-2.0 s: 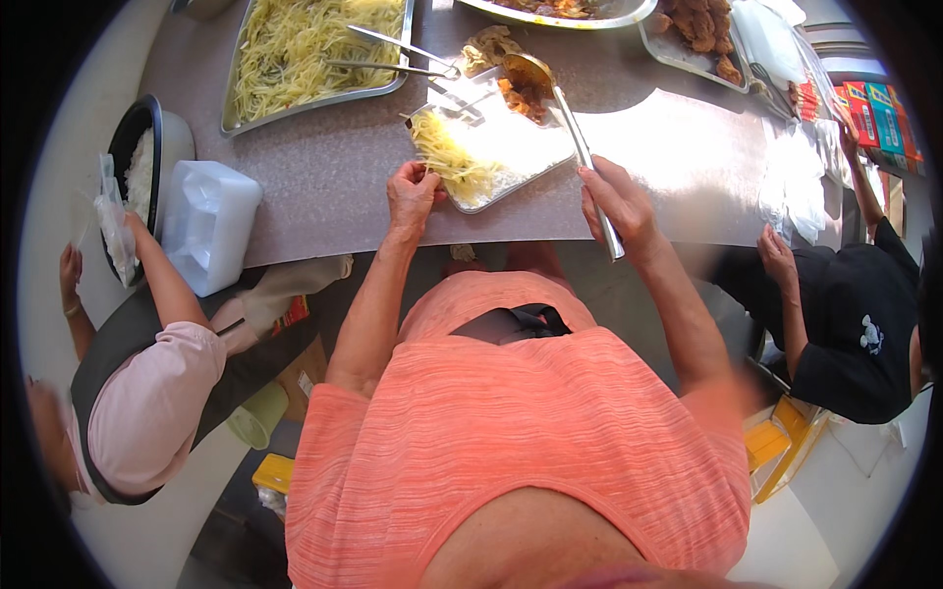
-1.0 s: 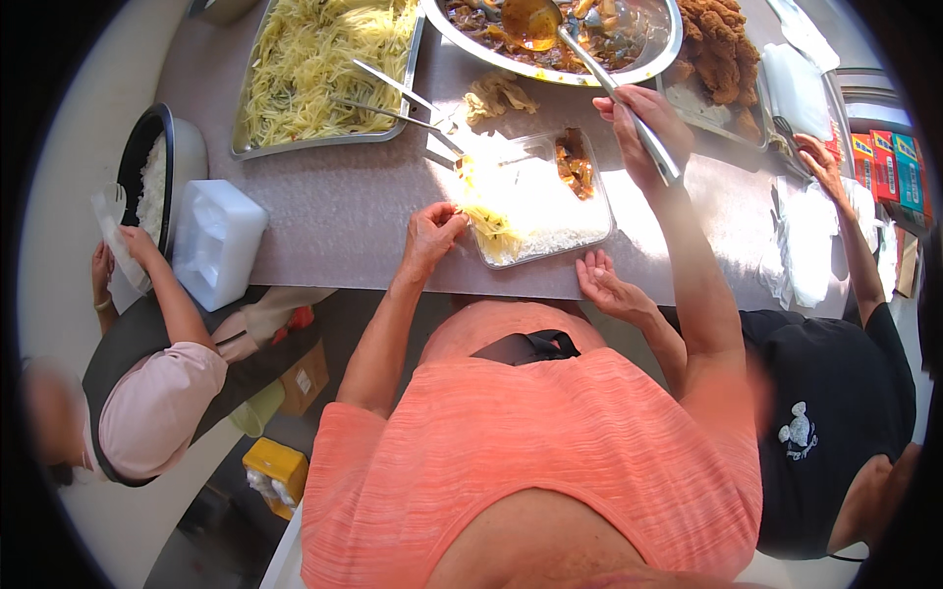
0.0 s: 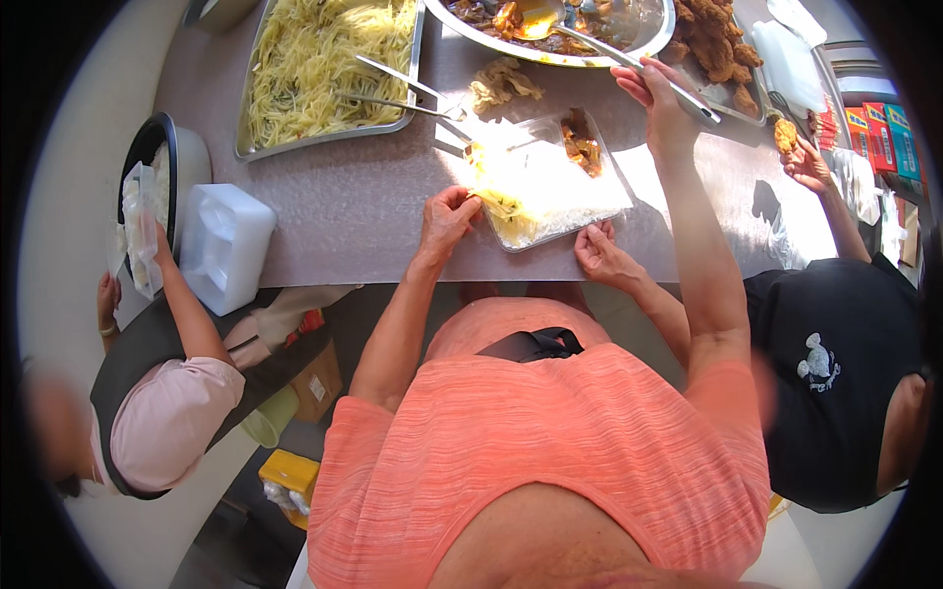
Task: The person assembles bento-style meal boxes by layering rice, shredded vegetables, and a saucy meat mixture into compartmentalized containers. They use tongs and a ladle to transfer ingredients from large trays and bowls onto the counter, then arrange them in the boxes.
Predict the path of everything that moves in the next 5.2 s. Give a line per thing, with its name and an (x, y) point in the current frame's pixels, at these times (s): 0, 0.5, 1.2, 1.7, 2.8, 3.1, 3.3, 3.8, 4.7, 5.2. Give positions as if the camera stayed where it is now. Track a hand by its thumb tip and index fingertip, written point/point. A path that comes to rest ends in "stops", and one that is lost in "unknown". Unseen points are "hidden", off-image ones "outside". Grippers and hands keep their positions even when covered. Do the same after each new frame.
long steel ladle: (601, 47) (664, 158) (631, 178) (645, 92) (565, 11) stops
steel serving tongs: (404, 91) (404, 91) (404, 91) (404, 91) (404, 91) (404, 91) (404, 91) (389, 122) (402, 108) (402, 99)
clear compartment meal box: (548, 180) (544, 191) (544, 188) (705, 195) stops
crumpled stained rag: (502, 84) (502, 84) (502, 84) (502, 84) (502, 84) (470, 103) (456, 105) (425, 175) (466, 114) (436, 106)
left hand: (478, 198)/(480, 195) (482, 196)/(481, 189) (481, 195)/(479, 186) (448, 149)/(440, 133) (365, 107)/(350, 106) (413, 176)/(407, 173) (418, 184)/(415, 184) (359, 90)/(353, 95) (355, 253)/(348, 241) (349, 245)/(344, 234)
right hand: (649, 66)/(639, 58) (705, 225)/(707, 208) (649, 248)/(649, 234) (693, 154)/(686, 133) (530, 138)/(530, 120) (469, 113)/(472, 96) (462, 120)/(452, 104) (448, 197)/(428, 186) (476, 117)/(469, 105) (412, 140)/(431, 114)

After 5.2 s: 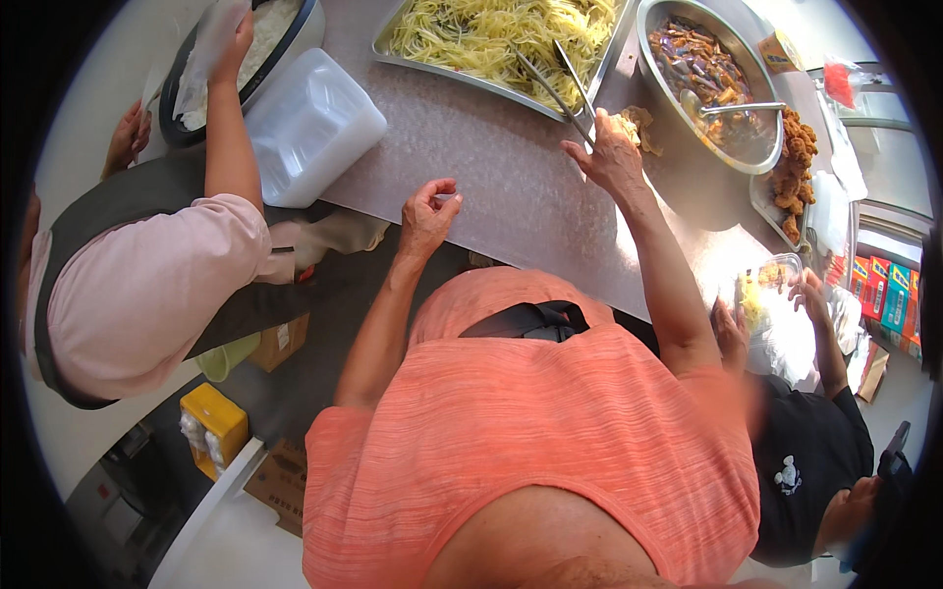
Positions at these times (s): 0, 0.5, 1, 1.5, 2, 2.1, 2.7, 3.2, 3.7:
steel serving tongs: (564, 94) (513, 63) (568, 59) (574, 61) (547, 59) (555, 62) (577, 52) (565, 77) (566, 67)
left hand: (457, 198)/(451, 184) (450, 171)/(443, 156) (451, 174)/(446, 158) (451, 173)/(447, 159) (451, 173)/(447, 158) (451, 172)/(447, 157) (450, 172)/(448, 158) (451, 175)/(447, 160) (359, 228)/(351, 217)
right hand: (576, 135)/(603, 124) (534, 95)/(551, 96) (591, 84)/(605, 84) (597, 93)/(614, 88) (565, 87)/(583, 82) (574, 83)/(587, 91) (601, 86)/(602, 98) (588, 108)/(606, 94) (584, 89)/(592, 95)

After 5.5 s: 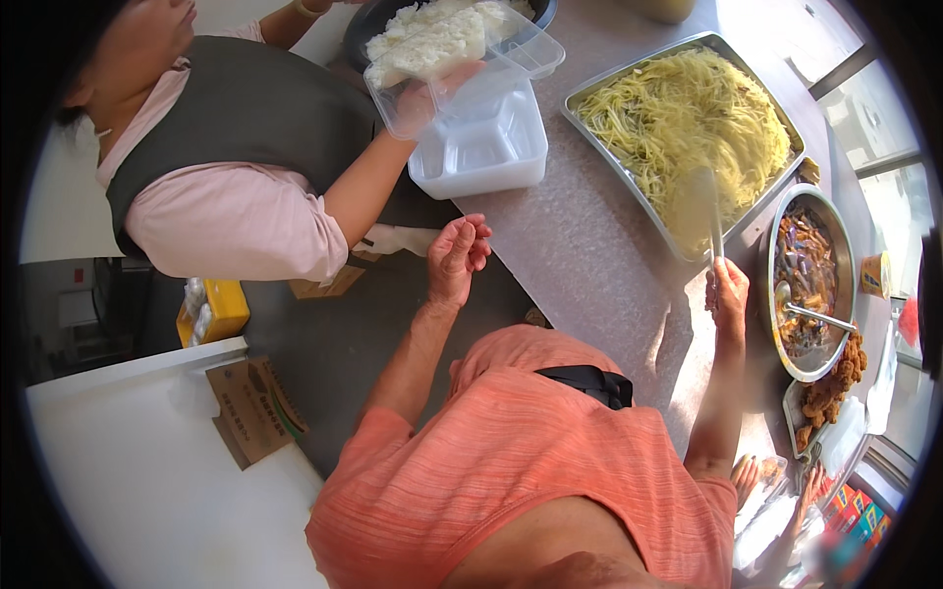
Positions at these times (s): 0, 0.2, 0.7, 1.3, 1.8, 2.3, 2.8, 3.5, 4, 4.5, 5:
steel serving tongs: (715, 224) (716, 227) (717, 233) (720, 229) (660, 293) (647, 304) (646, 296) (690, 279) (725, 278) stops
clear compartment meal box: (457, 62) (521, 170) (579, 271) (602, 275) (588, 267) (584, 266) stops
bunch of shredded potato: hidden hidden hidden hidden (654, 252) (636, 264) (632, 275) (619, 276) stops
left hand: (466, 225)/(480, 219) (426, 234)/(478, 218) (512, 264)/(520, 254) (542, 261)/(542, 246) (529, 260)/(528, 246) (528, 259)/(527, 245) (523, 258)/(521, 244) (586, 251)/(585, 237) (637, 265)/(637, 252) (640, 266)/(641, 261) (616, 257)/(620, 252)
right hand: (717, 256)/(713, 273) (719, 261)/(715, 276) (717, 270)/(712, 283) (719, 275)/(712, 287) (656, 343)/(671, 327) (648, 355)/(670, 336) (648, 354)/(668, 336) (685, 339)/(709, 322) (713, 329)/(736, 319) stops

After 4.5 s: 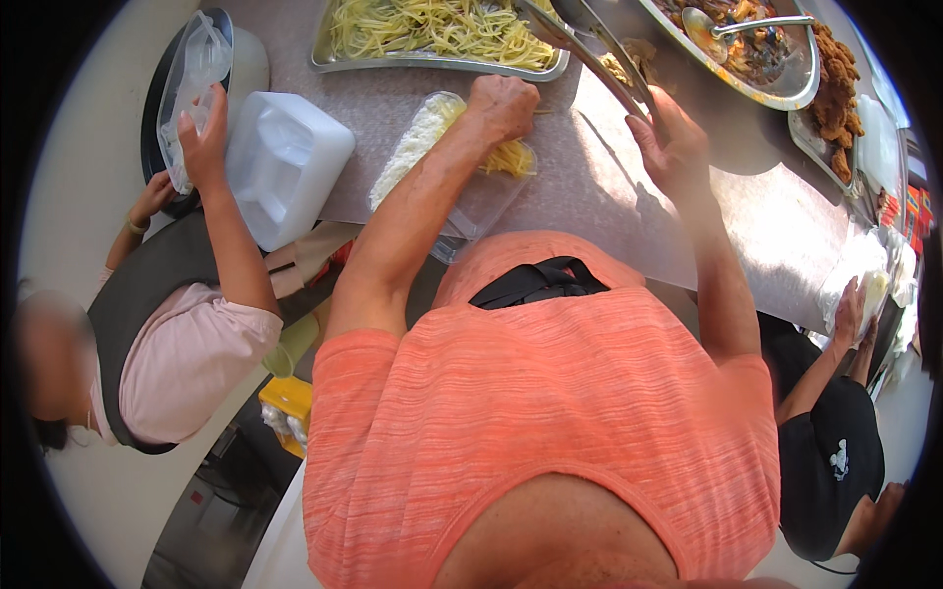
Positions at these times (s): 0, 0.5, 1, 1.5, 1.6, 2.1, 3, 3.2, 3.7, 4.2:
steel serving tongs: (598, 53) (602, 56) (542, 34) (545, 23) (549, 27) (502, 129) (539, 154) (538, 133) (507, 124) (498, 126)
left hand: (518, 112)/(518, 106) (469, 136)/(470, 127) (462, 153)/(462, 124) (419, 185)/(410, 166) (423, 181)/(414, 162) (431, 176)/(424, 157) (464, 130)/(463, 116) (448, 127)/(450, 114) (434, 78)/(439, 66) (418, 80)/(419, 68)
right hand: (626, 119)/(648, 87) (632, 118)/(654, 86) (585, 67)/(600, 48) (582, 55)/(582, 62) (588, 63)/(587, 71) (562, 162)/(563, 141) (602, 198)/(600, 168) (593, 182)/(595, 159) (563, 167)/(565, 143) (550, 170)/(557, 153)

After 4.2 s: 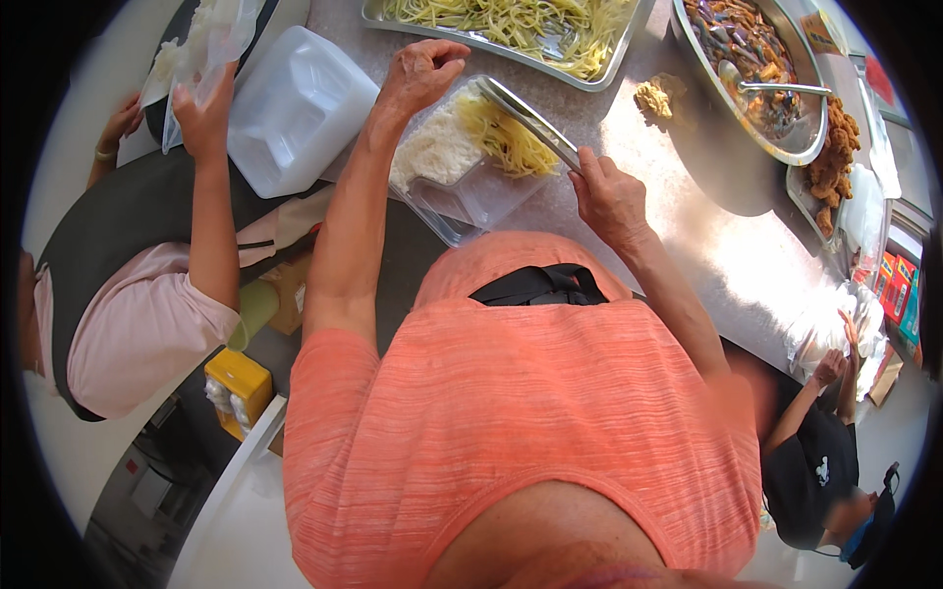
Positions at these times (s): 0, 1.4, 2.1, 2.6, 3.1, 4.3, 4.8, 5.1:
long steel ladle: (769, 87) (769, 87) (769, 87) (769, 87) (736, 77) (758, 56) (772, 124) (772, 123)
steel serving tongs: (533, 122) (601, 68) stops
clear compartment meal box: (471, 159) (471, 159) (477, 164) (570, 197) (635, 190) (636, 195) (637, 190) (638, 186)
bunch of shredded potato: (511, 140) (527, 152) (574, 180) stops
left hand: (461, 60)/(464, 49) (529, 167)/(543, 156) (424, 126)/(432, 105) (520, 205)/(491, 160) (580, 237)/(557, 212) (576, 216)/(574, 212) stops
right hand: (572, 175)/(583, 160) (595, 152)/(601, 130) (591, 172)/(593, 163) (745, 104)/(750, 96) (802, 90)/(795, 78) (758, 83)/(762, 69) (798, 146)/(787, 135) (792, 149)/(787, 135)

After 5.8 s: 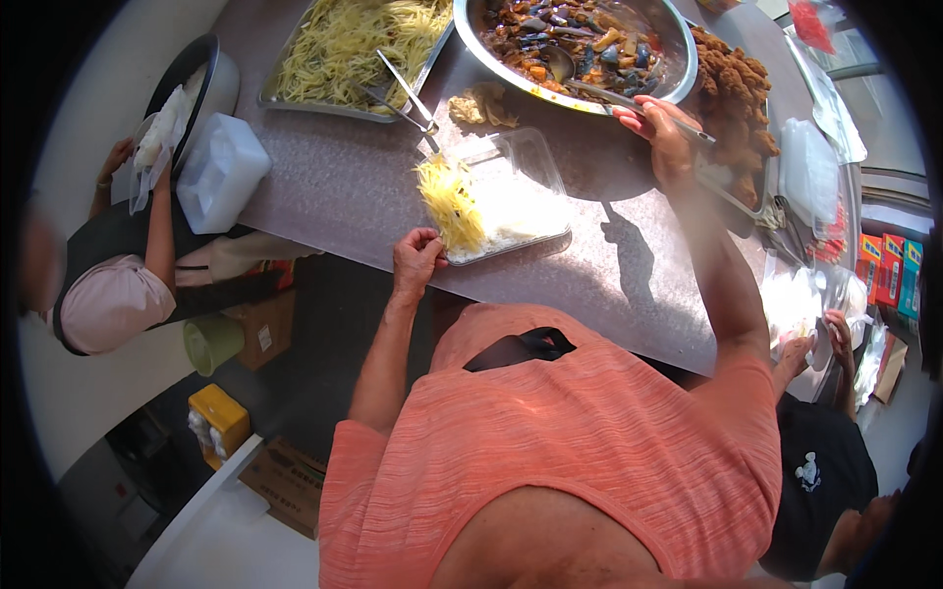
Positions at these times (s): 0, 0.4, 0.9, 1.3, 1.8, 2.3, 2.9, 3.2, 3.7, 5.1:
long steel ladle: (607, 96) (595, 82) (613, 82) (588, 144) (520, 199) (531, 193) (544, 190) (588, 132) (601, 98) (571, 50)
clear compartment meal box: (497, 197) (497, 197) (490, 192) (479, 196) (475, 206) (475, 205) (477, 211) (474, 208) (475, 209) (459, 213)
left hand: (439, 239)/(438, 235) (433, 226)/(434, 220) (431, 226)/(428, 223) (428, 234)/(425, 231) (429, 241)/(426, 237) (428, 240)/(425, 238) (428, 205)/(419, 189) (472, 174)/(469, 163) (468, 160)/(463, 145) (398, 241)/(388, 230)
right hand: (646, 103)/(633, 98) (640, 85)/(628, 82) (664, 95)/(650, 88) (670, 159)/(651, 149) (553, 253)/(543, 233) (564, 258)/(554, 236) (580, 242)/(575, 223) (621, 175)/(617, 156) (615, 143)/(631, 119) (454, 192)/(461, 182)

